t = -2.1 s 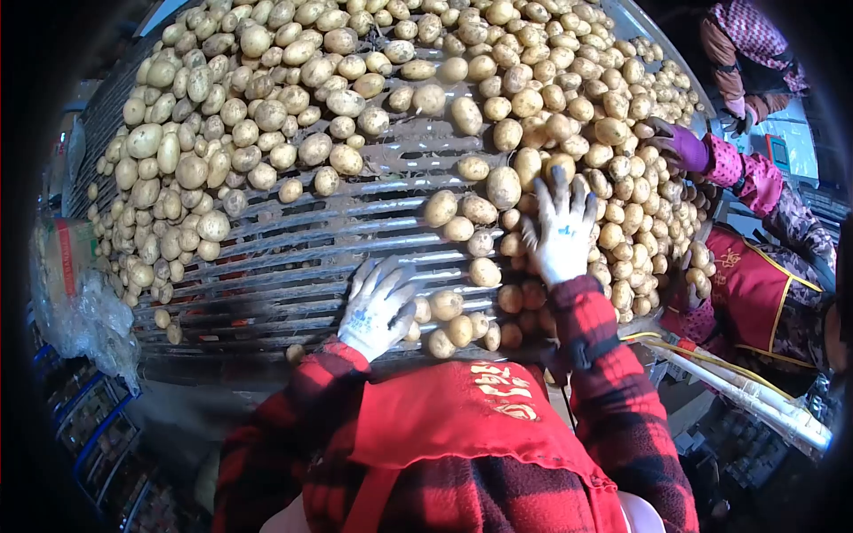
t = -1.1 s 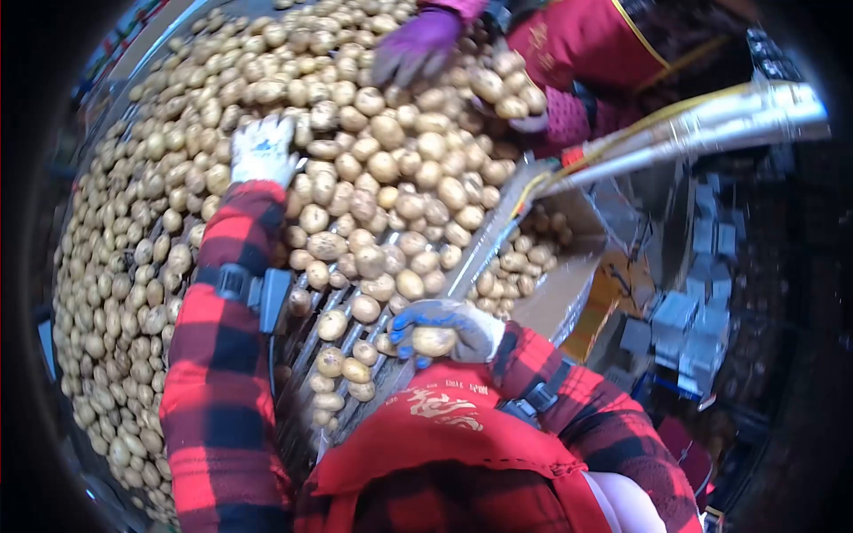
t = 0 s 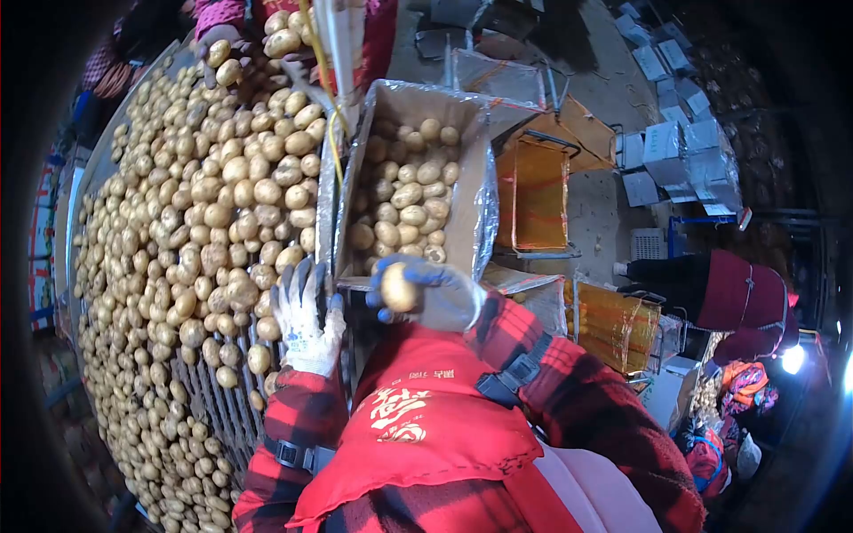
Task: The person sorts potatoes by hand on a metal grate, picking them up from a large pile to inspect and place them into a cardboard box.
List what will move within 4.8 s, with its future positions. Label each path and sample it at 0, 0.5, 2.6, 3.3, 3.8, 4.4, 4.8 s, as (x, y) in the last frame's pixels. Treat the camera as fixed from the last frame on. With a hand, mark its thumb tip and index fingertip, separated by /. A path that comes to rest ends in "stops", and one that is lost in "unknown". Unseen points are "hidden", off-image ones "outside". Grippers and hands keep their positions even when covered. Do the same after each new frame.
oval yellow potato: (399, 286) (548, 195) (521, 198) hidden hidden hidden hidden
left hand: (333, 301)/(320, 266) (336, 304)/(321, 272) (312, 357)/(298, 333) (295, 364)/(244, 356) (171, 274)/(154, 261) (134, 337)/(119, 333) (129, 284)/(119, 290)
right hand: (408, 266)/(381, 260) (552, 194)/(553, 186) (501, 206)/(502, 182) (266, 362)/(224, 351) (150, 249)/(130, 255) (258, 258)/(233, 234) (284, 257)/(263, 238)

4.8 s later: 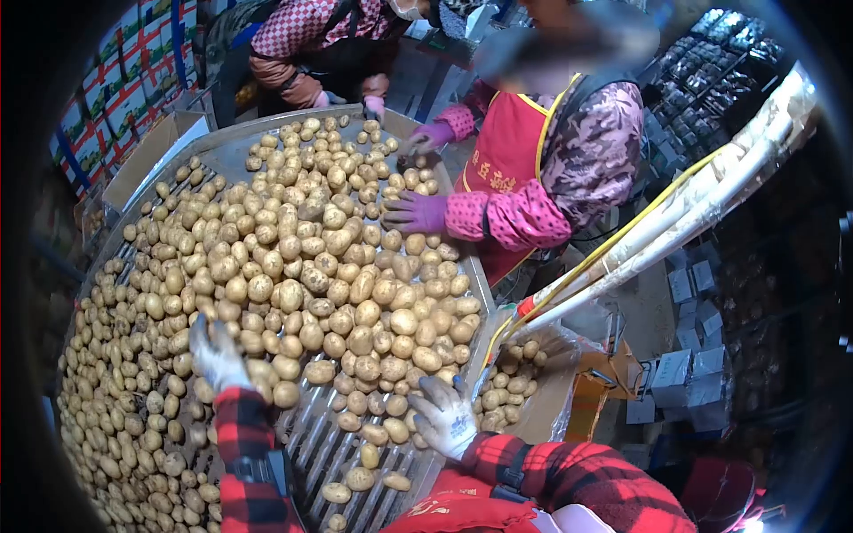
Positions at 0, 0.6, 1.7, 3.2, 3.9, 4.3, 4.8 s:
handful of speckled potatoes: hidden hidden hidden hidden (331, 414) (331, 414) (318, 400)
left hand: (221, 323)/(200, 313) (247, 439)/(217, 437) unknown
right hand: (419, 420)/(411, 398) (420, 422)/(412, 400) (165, 521)/(138, 511) (324, 451)/(301, 427) (401, 477)/(380, 463) (402, 472)/(381, 454) (315, 418)/(301, 392)

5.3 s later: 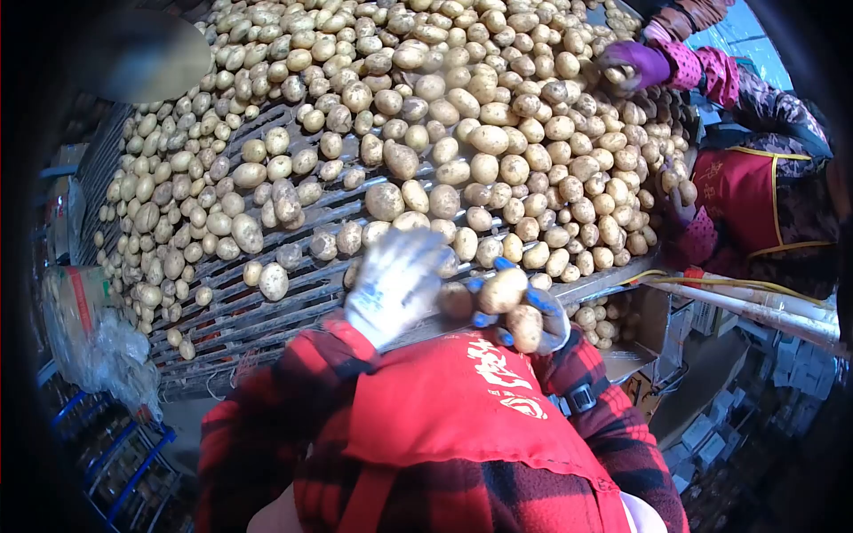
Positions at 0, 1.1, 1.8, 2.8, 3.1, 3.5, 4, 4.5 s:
oblong yellow potato: (503, 290) (417, 207) (570, 377) hidden hidden hidden hidden hidden
handful of speckled potatoes: (524, 325) (446, 215) (573, 384) hidden hidden hidden hidden hidden
pale oval potato: hidden (384, 206) (587, 315) hidden hidden hidden hidden hidden
pair of yellow potatoes: hidden hidden hidden hidden hidden (542, 201) (564, 312) hidden
left hand: (433, 281)/(453, 255) (378, 171)/(410, 175) (612, 301)/(612, 294) (436, 347)/(448, 322) (386, 342)/(395, 320) (383, 248)/(408, 223) (489, 278)/(502, 240) (435, 287)/(457, 266)
right hand: (534, 285)/(489, 265) (478, 171)/(431, 176) (605, 386)/(585, 387) (476, 276)/(473, 243) (480, 167)/(481, 132) (553, 181)/(538, 172) (591, 308)/(576, 267) (469, 314)/(474, 292)

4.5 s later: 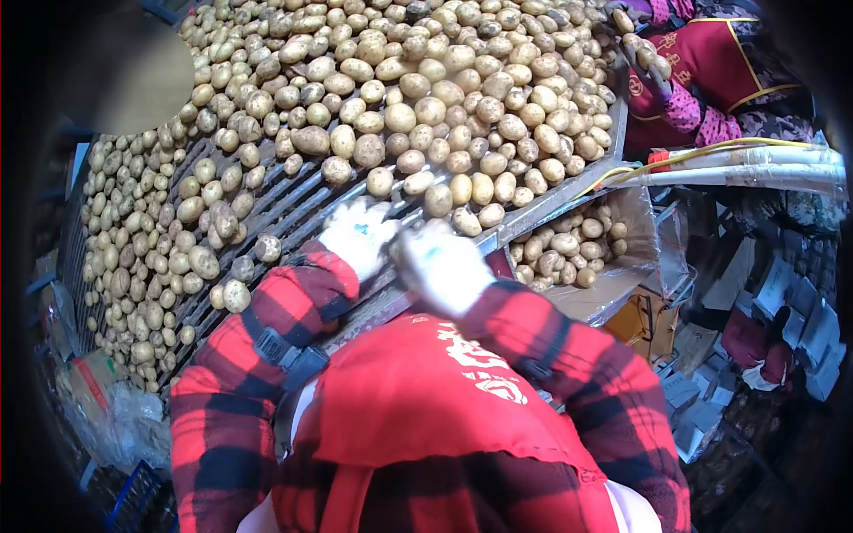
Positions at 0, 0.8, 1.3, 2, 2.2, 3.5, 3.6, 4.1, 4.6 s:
large oval potato: hidden hidden hidden hidden hidden (338, 153) (362, 162) (574, 289) hidden
tan potato: hidden hidden hidden hidden hidden (531, 216) (571, 235) hidden hidden
left hand: (379, 252)/(396, 223) (507, 270)/(527, 220) (401, 256)/(405, 219) (324, 137)/(314, 101) (341, 161)/(332, 125) (314, 147)/(341, 126) (331, 153)/(364, 136) (495, 259)/(516, 236) (470, 270)/(496, 238)
right hand: (417, 267)/(415, 243) (588, 253)/(570, 229) (394, 131)/(401, 103) (550, 198)/(555, 180) (431, 125)/(432, 105) (531, 188)/(508, 191) (576, 216)/(566, 210) (592, 294)/(581, 265) (595, 272)/(609, 259)

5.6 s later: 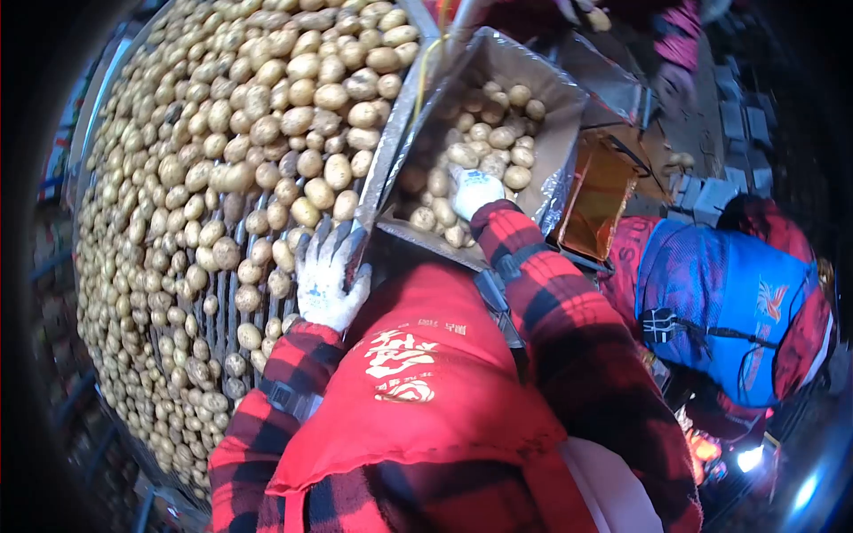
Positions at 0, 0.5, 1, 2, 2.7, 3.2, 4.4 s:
round tan potato: hidden (598, 226) (606, 209) hidden hidden hidden hidden
left hand: (360, 273)/(355, 230) (360, 271)/(356, 230) (359, 268)/(357, 226) (361, 273)/(356, 231) (362, 273)/(358, 231) (341, 279)/(329, 242) (251, 266)/(231, 240)
right hand: (450, 188)/(448, 175) (612, 224)/(599, 200) (612, 207)/(623, 198) (465, 202)/(463, 195) (416, 235)/(411, 228) (323, 194)/(303, 169) (275, 222)/(239, 200)

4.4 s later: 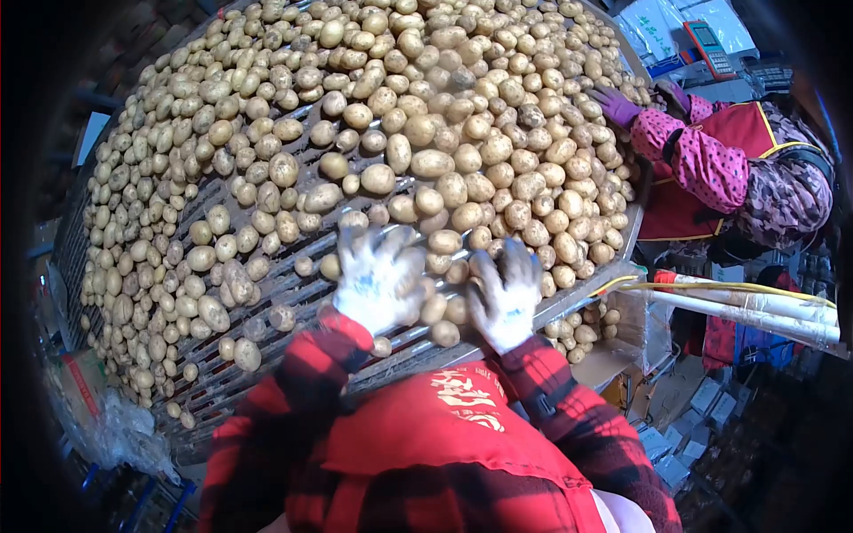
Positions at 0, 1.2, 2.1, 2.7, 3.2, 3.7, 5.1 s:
left hand: (419, 290)/(422, 253) (309, 171)/(297, 134) (462, 188)/(454, 153) (484, 304)/(479, 254) (414, 356)/(418, 325) (317, 312)/(349, 292) (270, 348)/(297, 351)
right hand: (473, 288)/(478, 253) (538, 232)/(508, 221) (594, 329)/(601, 311) (496, 291)/(481, 254) (548, 287)/(560, 258) (376, 204)/(373, 183) (434, 181)/(427, 144)

